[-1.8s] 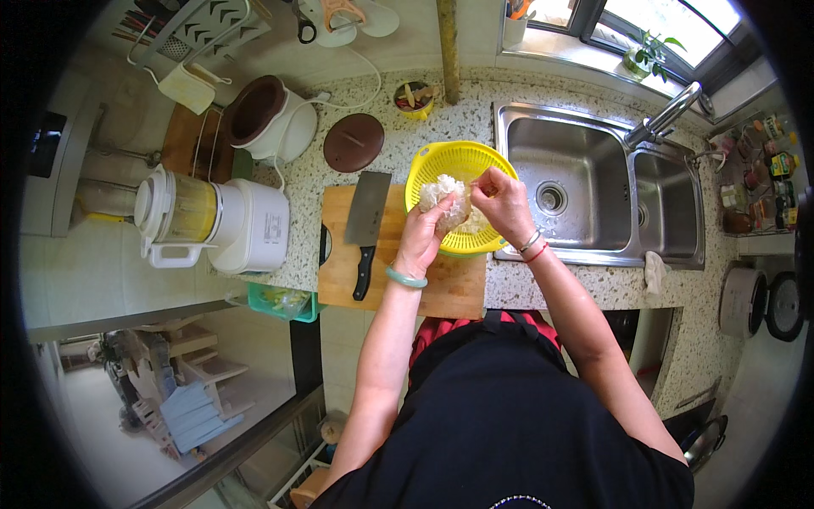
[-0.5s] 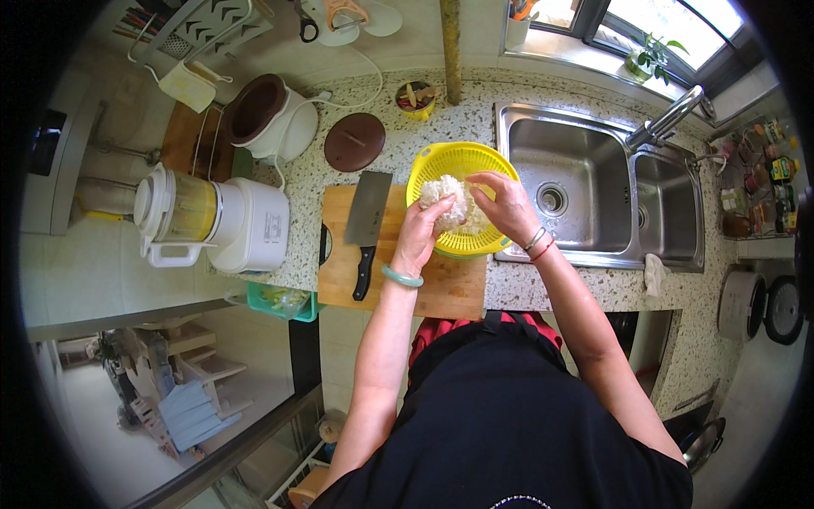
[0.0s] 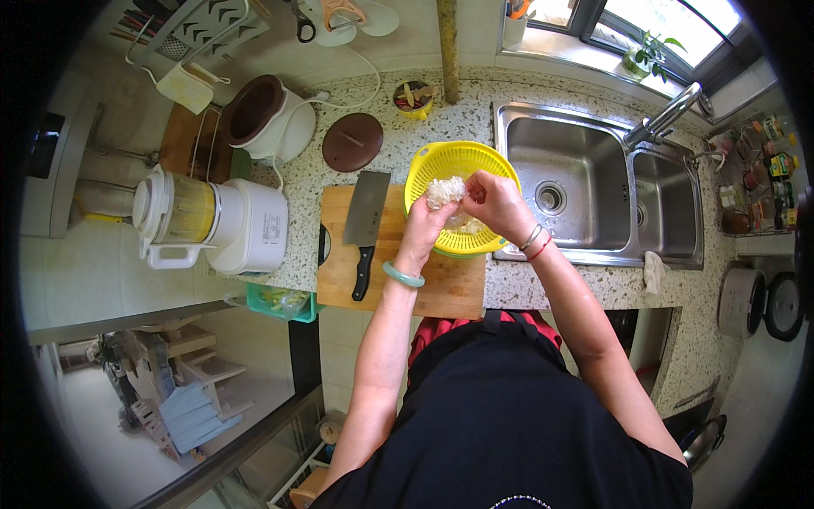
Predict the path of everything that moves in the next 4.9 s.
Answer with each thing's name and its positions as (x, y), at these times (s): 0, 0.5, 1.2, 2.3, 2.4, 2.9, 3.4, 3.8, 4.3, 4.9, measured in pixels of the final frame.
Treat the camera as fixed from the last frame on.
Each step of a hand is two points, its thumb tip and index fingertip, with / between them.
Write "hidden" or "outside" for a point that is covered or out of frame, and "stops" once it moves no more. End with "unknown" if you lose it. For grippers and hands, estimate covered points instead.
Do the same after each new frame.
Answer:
right hand: (464, 199)/(471, 192) (469, 189)/(475, 191) (463, 192)/(469, 184) (465, 187)/(470, 184) (466, 188)/(472, 185) (472, 184)/(475, 188) (462, 193)/(467, 187) (466, 194)/(471, 191) (473, 183)/(474, 182) (467, 192)/(475, 192)

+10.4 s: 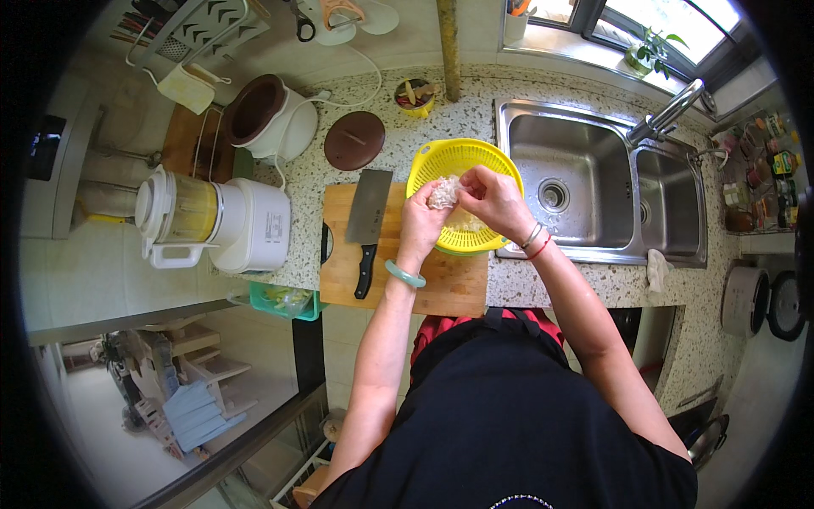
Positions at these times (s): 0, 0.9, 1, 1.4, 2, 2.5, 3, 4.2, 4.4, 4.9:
right hand: (463, 193)/(468, 186) (470, 187)/(476, 186) (474, 186)/(478, 184) (464, 190)/(468, 186) (470, 185)/(475, 183) (462, 190)/(469, 185) (477, 182)/(480, 177) (465, 188)/(472, 185) (477, 179)/(479, 175) (463, 192)/(471, 185)

